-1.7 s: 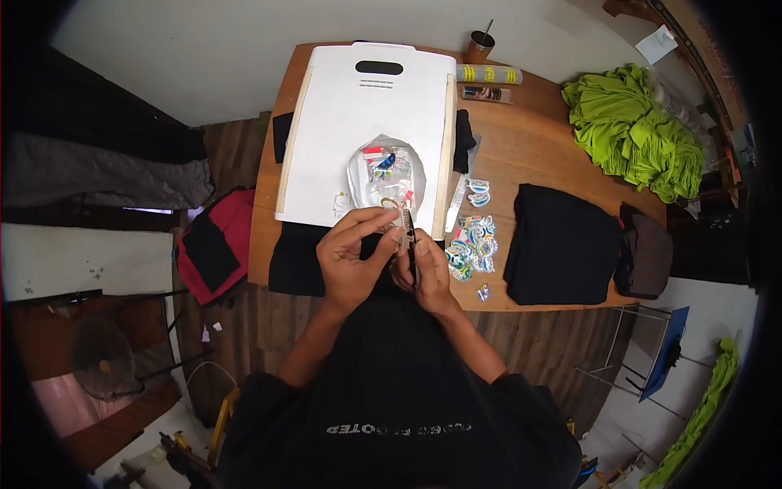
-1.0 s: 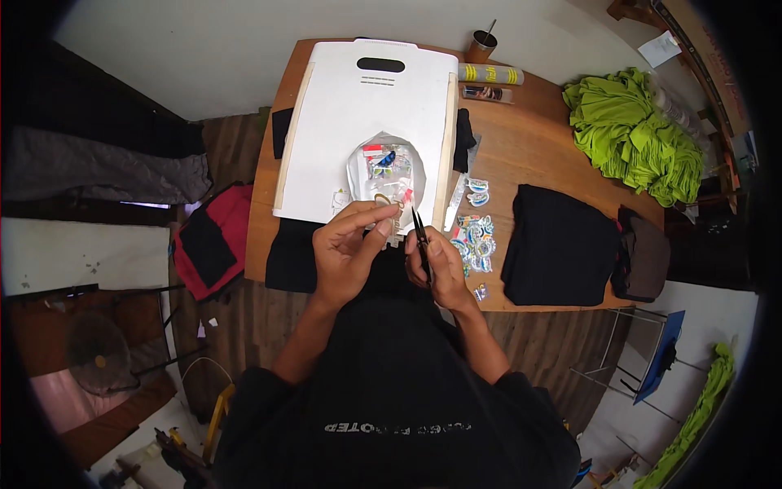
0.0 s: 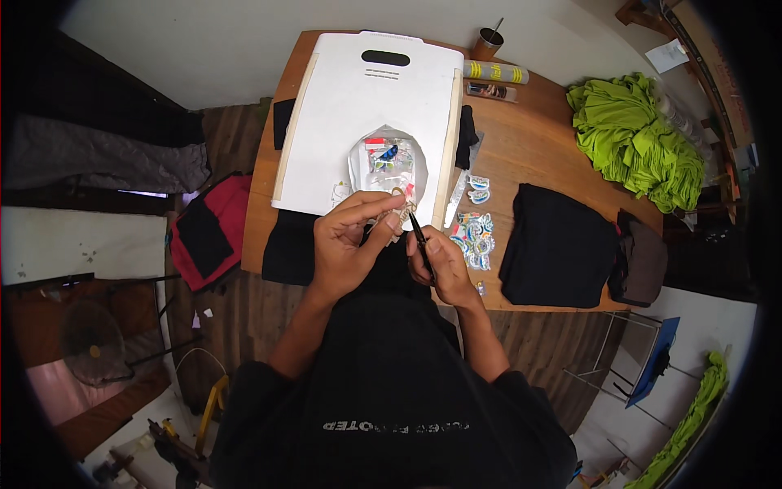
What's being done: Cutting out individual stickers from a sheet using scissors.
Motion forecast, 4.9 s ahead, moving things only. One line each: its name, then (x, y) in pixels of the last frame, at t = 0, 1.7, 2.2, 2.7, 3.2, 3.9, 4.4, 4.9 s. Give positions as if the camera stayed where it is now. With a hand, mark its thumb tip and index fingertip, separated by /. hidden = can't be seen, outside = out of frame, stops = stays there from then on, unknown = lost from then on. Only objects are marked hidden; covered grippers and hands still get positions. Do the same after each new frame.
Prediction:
black thread snip scissors: (420, 240) hidden hidden (420, 239) (419, 240) (420, 240) (442, 223) (451, 219)
clear sticker piece with gold lettering: (391, 211) (389, 212) (389, 213) (388, 213) (387, 214) (389, 214) (397, 227) (400, 221)

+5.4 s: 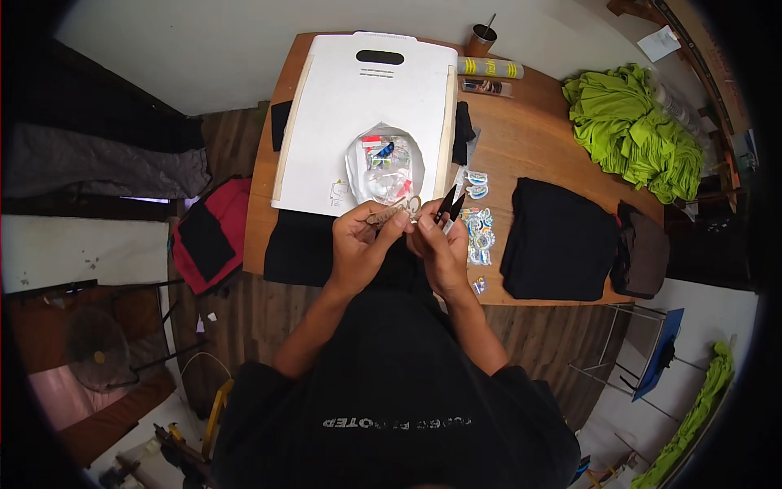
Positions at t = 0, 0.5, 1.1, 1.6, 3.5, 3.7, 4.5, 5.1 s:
black thread snip scissors: (448, 213) (447, 209) (412, 253) (413, 252) hidden (411, 249) stops
clear sticker piece with gold lettering: (395, 214) (391, 214) (381, 213) stops
left hand: (404, 219)/(407, 215) (408, 220)/(411, 220) (396, 216)/(399, 225) stops
right hand: (421, 211)/(417, 215) (433, 213)/(415, 213) (425, 258)/(397, 262) (426, 254)/(401, 263) unknown

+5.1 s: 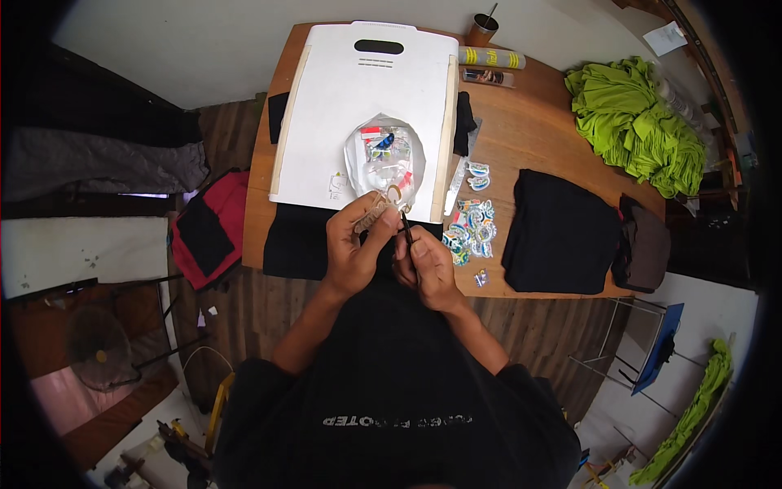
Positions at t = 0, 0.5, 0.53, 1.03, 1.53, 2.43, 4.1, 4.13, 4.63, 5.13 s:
clear sticker piece with gold lettering: (379, 209) (379, 211) (379, 211) (392, 221) stops

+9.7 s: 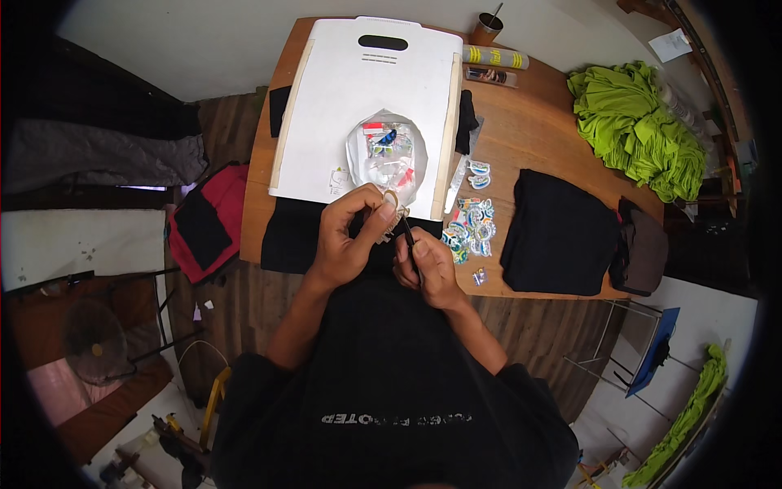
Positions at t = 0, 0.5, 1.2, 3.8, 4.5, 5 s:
black thread snip scissors: (411, 243) (411, 243) (411, 243) (410, 243) (410, 217) (416, 199)
clear sticker piece with gold lettering: (392, 215) (393, 215) (393, 215) (392, 214) (367, 202) (360, 189)
left hand: (392, 210)/(386, 222) (391, 210)/(386, 223) (392, 208)/(388, 221) (391, 207)/(388, 223) (359, 185)/(379, 188) (355, 168)/(370, 177)
right hand: (422, 243)/(398, 256) (421, 242)/(399, 257) (422, 241)/(399, 255) (420, 242)/(398, 256) (411, 217)/(396, 221) (411, 194)/(403, 207)

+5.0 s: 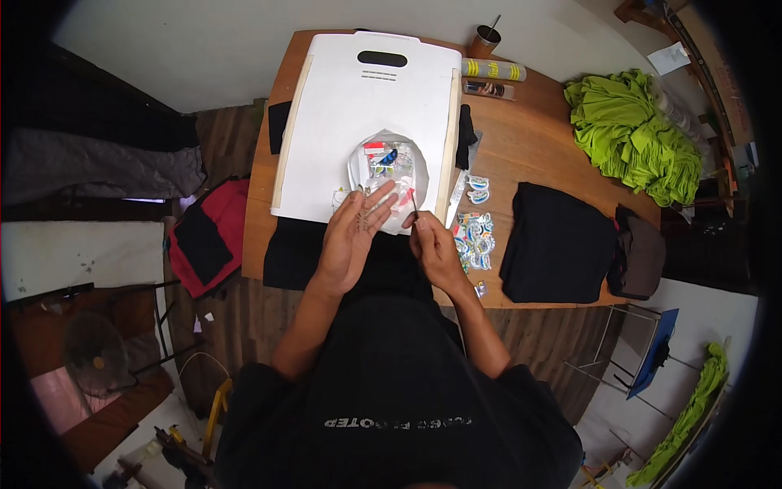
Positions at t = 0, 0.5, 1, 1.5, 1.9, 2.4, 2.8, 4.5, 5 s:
black thread snip scissors: (418, 220) (419, 232) (407, 243) (407, 252) (408, 253) (406, 253) hidden (406, 251) hidden
clear sticker piece with gold lettering: (364, 213) (378, 217) (378, 225) stops
left hand: (359, 192)/(373, 202) (376, 208)/(378, 220) (374, 216)/(377, 226) (379, 222)/(379, 227) (377, 222)/(376, 233) stops
right hand: (413, 215)/(405, 227) (423, 225)/(403, 236) (415, 238)/(391, 249) (412, 249)/(397, 265) stops

